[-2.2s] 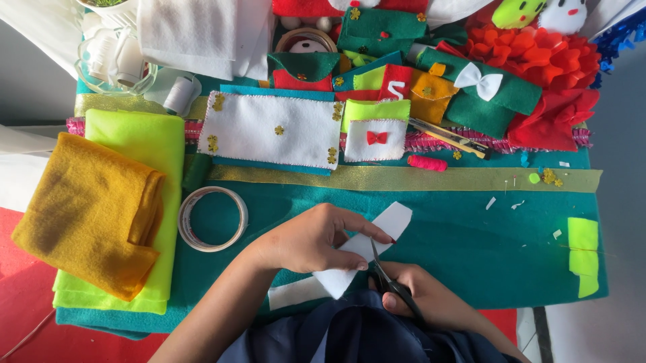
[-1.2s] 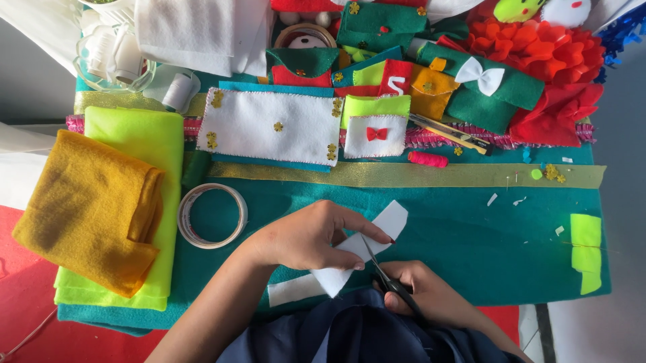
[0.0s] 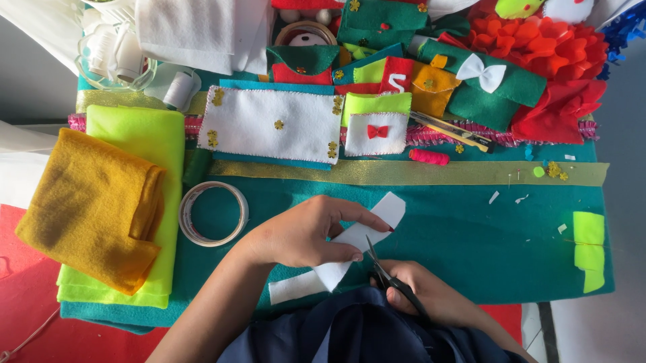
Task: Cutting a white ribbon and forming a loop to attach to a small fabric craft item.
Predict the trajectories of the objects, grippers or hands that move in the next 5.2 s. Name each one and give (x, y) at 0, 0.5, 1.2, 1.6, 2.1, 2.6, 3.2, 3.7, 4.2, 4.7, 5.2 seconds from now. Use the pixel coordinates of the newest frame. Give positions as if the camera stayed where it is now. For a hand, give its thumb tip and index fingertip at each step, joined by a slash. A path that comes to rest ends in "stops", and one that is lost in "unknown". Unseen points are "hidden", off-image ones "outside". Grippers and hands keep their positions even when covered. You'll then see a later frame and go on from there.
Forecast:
black-handled scissors: (383, 273) (379, 270) (378, 270) (377, 270) (379, 271) (376, 271) (414, 256) (435, 257) (503, 213) (463, 204) (473, 203)
narrow white felt ribbon: hidden hidden hidden hidden hidden hidden (358, 170) (385, 184) (400, 230) (409, 243) (407, 254)
left hand: (361, 255)/(390, 232) (355, 254)/(383, 231) (353, 254)/(382, 230) (353, 254)/(383, 227) (359, 267)/(389, 241) (355, 269)/(389, 237) (360, 233)/(365, 176) (393, 255)/(397, 199) (378, 241)/(399, 218) (389, 264)/(406, 256) (394, 271)/(410, 275)
right hand: (384, 288)/(382, 295) (379, 289)/(384, 295) (371, 293)/(397, 293) (371, 294)/(394, 294) (378, 293)/(390, 296) (370, 296)/(399, 293) (403, 284)/(377, 255) (459, 281)/(390, 258) (486, 230)/(485, 230) (427, 225)/(429, 205) (434, 213)/(441, 203)

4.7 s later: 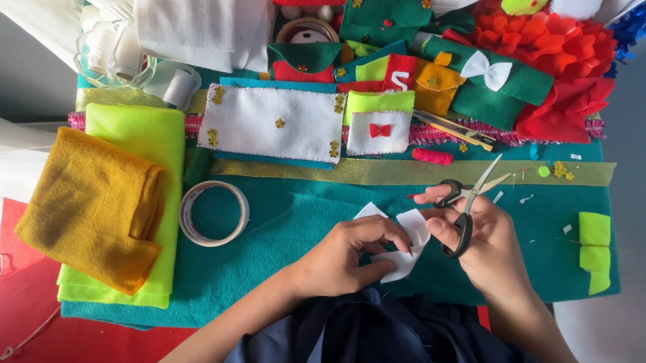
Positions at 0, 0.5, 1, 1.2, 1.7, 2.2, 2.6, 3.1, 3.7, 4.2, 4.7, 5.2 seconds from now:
black-handled scissors: (465, 203) (476, 202) (458, 219) (449, 224) (417, 241) (402, 257) stops
narrow white felt ribbon: (411, 242) (409, 253) (387, 217) (380, 193) (367, 173) (363, 167) (365, 167) (388, 180) (388, 181) (386, 183) (388, 184) (393, 191)
left hand: (390, 263)/(408, 255) (395, 270)/(412, 274) (377, 240)/(397, 193) (371, 223)/(384, 170) (369, 220)/(362, 144) (371, 220)/(356, 136) (368, 217)/(358, 137) (385, 233)/(383, 149) (387, 234)/(384, 151) (384, 235)/(382, 151) (383, 235)/(384, 153) (385, 244)/(391, 159)
right hand: (429, 223)/(431, 204) (437, 212)/(444, 201) (424, 232)/(448, 213) (417, 249)/(453, 227) (406, 266)/(412, 251) (401, 286)/(393, 269) (399, 285)/(391, 268) (399, 279)/(397, 273) (395, 283)/(405, 278) (393, 286)/(405, 277) (394, 288)/(404, 277) (396, 286)/(399, 278)

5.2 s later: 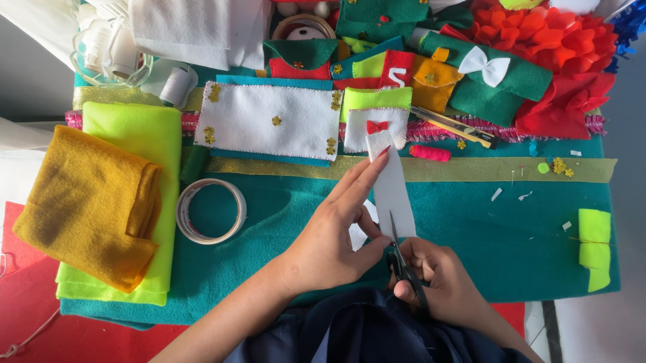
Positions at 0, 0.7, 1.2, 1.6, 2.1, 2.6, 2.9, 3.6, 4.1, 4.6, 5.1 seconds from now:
narrow white felt ribbon: (391, 188) (388, 186) (390, 192) (388, 191) (389, 195) (394, 199) (392, 198) (397, 206) (393, 204) (395, 210) (395, 212)
left hand: (383, 241)/(388, 155) (381, 239)/(385, 151) (377, 218)/(378, 156) (381, 216)/(390, 183) (383, 222)/(393, 186) (382, 232)/(399, 191) (382, 230)/(398, 188) (384, 241)/(402, 187) (384, 240)/(396, 170) (385, 250)/(400, 174) (384, 253)/(404, 181)
right hand: (394, 283)/(397, 276) (390, 282)/(404, 275) (389, 284)/(403, 275) (388, 286)/(400, 276) (393, 287)/(398, 274) (396, 287)/(384, 251) (393, 287)/(395, 271) (398, 286)/(384, 244) (391, 285)/(400, 275) stops

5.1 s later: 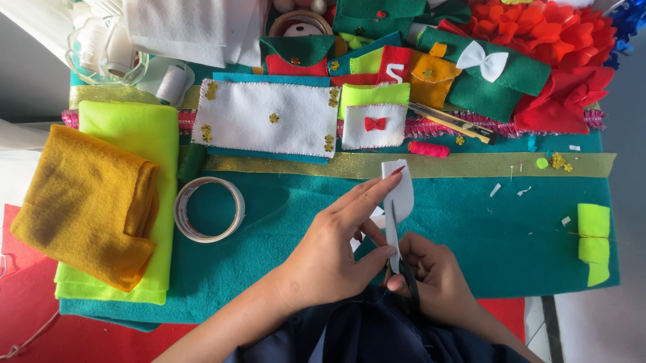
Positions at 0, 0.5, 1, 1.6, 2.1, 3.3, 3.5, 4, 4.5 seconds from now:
narrow white felt ribbon: (393, 210) (391, 212) (394, 219) (394, 219) (389, 220) (393, 227) stops
left hand: (383, 251)/(402, 178) (378, 211)/(362, 218) (389, 224)/(384, 234) (390, 228)/(380, 238) (380, 207)/(370, 225) (384, 211)/(368, 230) (384, 209)/(367, 230) (384, 200)/(372, 221) (386, 203)/(373, 222)

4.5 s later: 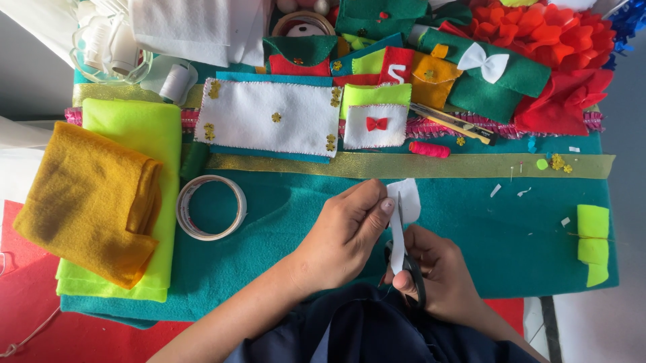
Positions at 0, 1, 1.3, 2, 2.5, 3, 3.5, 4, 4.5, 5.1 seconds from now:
black-handled scissors: (405, 252) (405, 242) (405, 237) (439, 209) (443, 213) stops
narrow white felt ribbon: (396, 225) (395, 228) (393, 229) (349, 188) (396, 219) (449, 217) (524, 201) (474, 202) (471, 207) (468, 211)
small white felt pouch with red bow: (376, 126) (376, 126) (376, 126) (376, 126) (376, 126) (378, 126) (401, 175) (394, 217) (400, 221) (400, 221)
left hand: (388, 201)/(375, 220) (391, 204)/(375, 224) (387, 201)/(372, 221) (343, 173)/(344, 186) (387, 192)/(382, 201) (357, 116)/(339, 122) (368, 169)/(361, 157) (360, 223)/(385, 208) (387, 239)/(405, 225) (386, 234)/(402, 228)
right hand: (395, 276)/(394, 267) (397, 267)/(399, 255) (394, 263)/(403, 254) (442, 237)/(466, 228) (396, 229)/(424, 226) (451, 215)/(450, 198) (504, 197)/(506, 192) (453, 201)/(459, 190) (450, 208)/(453, 198) (448, 210)/(451, 201)

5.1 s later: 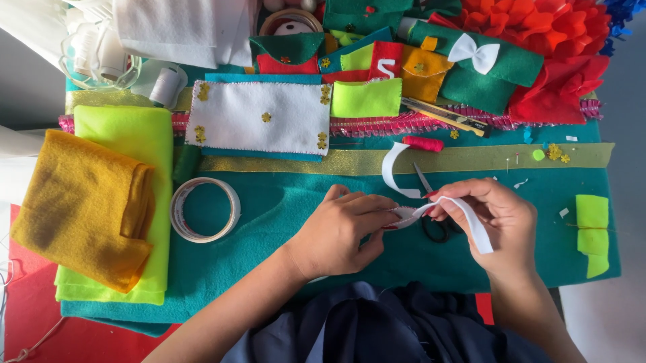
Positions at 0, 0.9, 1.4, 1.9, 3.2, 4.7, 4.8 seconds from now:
narrow white felt ribbon: (461, 205) (453, 210) (448, 222) (454, 227) (424, 208) (432, 201) (432, 201)
left hand: (379, 231)/(396, 224) (382, 231)/(399, 222) (394, 233)/(400, 221) (402, 219)/(402, 218) (404, 216)/(410, 191) (406, 205)/(411, 197) (407, 207)/(412, 197)
right hand: (441, 205)/(444, 196) (432, 207)/(434, 198) (427, 215)/(432, 201) (429, 221)/(430, 211) (437, 199)/(429, 178) (435, 198)/(438, 191) (438, 198)/(440, 191)

